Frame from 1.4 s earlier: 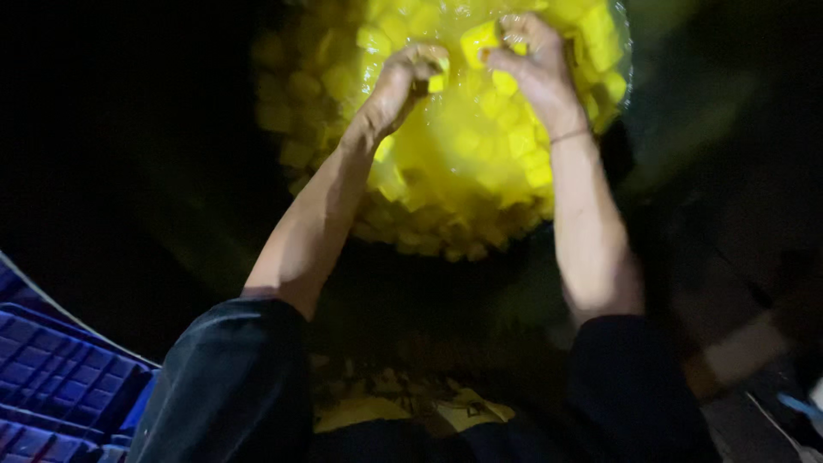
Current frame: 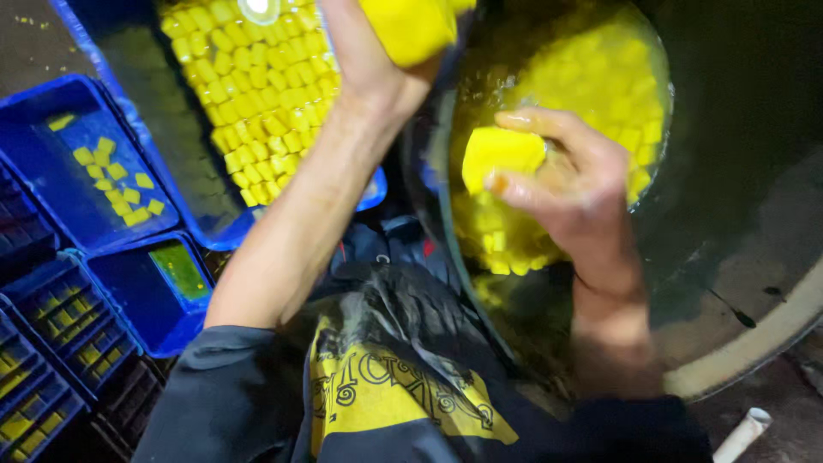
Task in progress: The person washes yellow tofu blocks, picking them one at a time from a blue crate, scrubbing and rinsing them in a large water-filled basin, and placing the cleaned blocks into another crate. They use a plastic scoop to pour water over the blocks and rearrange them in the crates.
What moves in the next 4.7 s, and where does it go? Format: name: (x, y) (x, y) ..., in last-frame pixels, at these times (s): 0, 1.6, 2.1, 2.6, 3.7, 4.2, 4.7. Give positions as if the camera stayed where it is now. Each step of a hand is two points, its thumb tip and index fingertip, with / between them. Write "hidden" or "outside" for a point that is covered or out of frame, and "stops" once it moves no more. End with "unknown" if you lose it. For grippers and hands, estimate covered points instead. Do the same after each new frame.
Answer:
stack of yellow tofu blocks: hidden hidden hidden hidden (570, 150) (505, 114) (371, 40)
left hand: outside (336, 45)/(315, 41) (518, 209)/(516, 206) (508, 186)/(507, 182) (569, 127)/(583, 128) unknown
right hand: (489, 178)/(506, 119) (329, 204)/(328, 147) (514, 226)/(526, 221) (537, 199)/(536, 196) (576, 139)/(590, 141) (525, 182)/(531, 177) (504, 182)/(509, 133)

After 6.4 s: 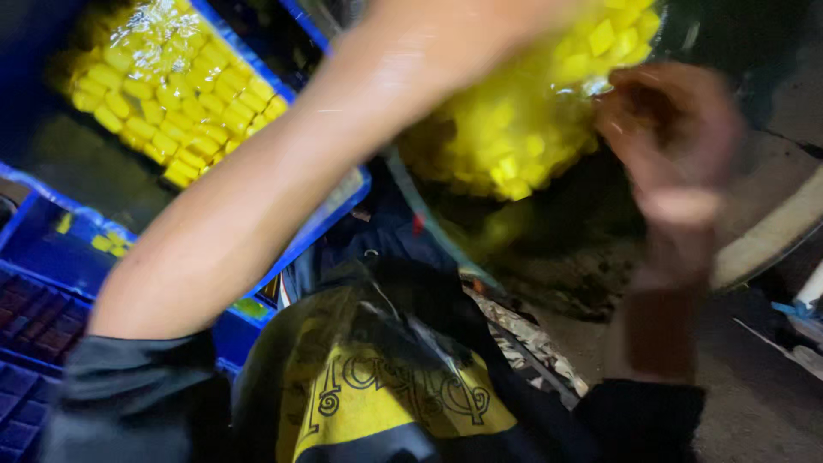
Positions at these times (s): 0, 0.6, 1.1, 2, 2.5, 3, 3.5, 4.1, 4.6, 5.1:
stack of yellow tofu blocks: hidden hidden hidden (543, 13) (454, 24) (290, 45) (254, 129) (217, 89) hidden hidden
yellow tofu block: hidden hidden hidden hidden hidden (339, 211) (271, 143) (225, 95) hidden hidden
right hand: (585, 132)/(587, 96) (496, 138)/(490, 130) (502, 17)/outside (539, 14)/outside (466, 116)/(477, 92) (334, 229)/(326, 160) (240, 172)/(229, 135) (182, 104)/(182, 50) (308, 243)/(292, 203) (504, 132)/(509, 106)

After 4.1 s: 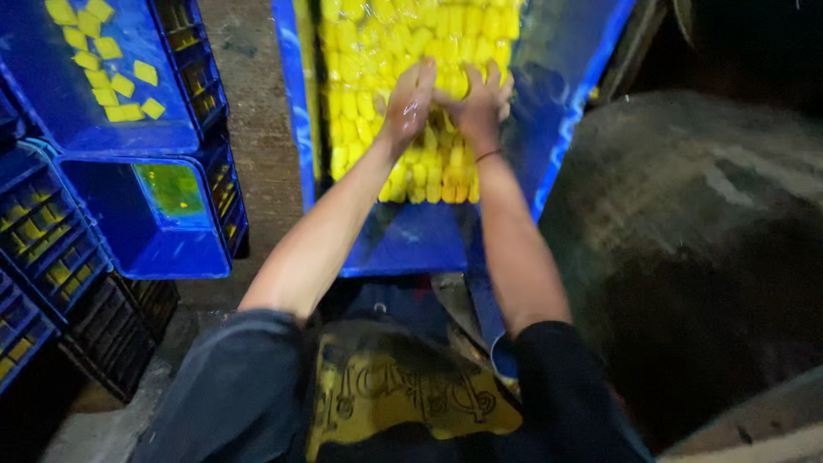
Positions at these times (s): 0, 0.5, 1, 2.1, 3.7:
left hand: (436, 52)/(430, 47) (556, 26)/outside (586, 265)/(595, 247) (587, 232)/(599, 217) unknown
right hand: (419, 68)/(461, 29) (510, 326)/(525, 288) (572, 271)/(590, 258) (667, 161)/(672, 164) (669, 371)/(709, 331)

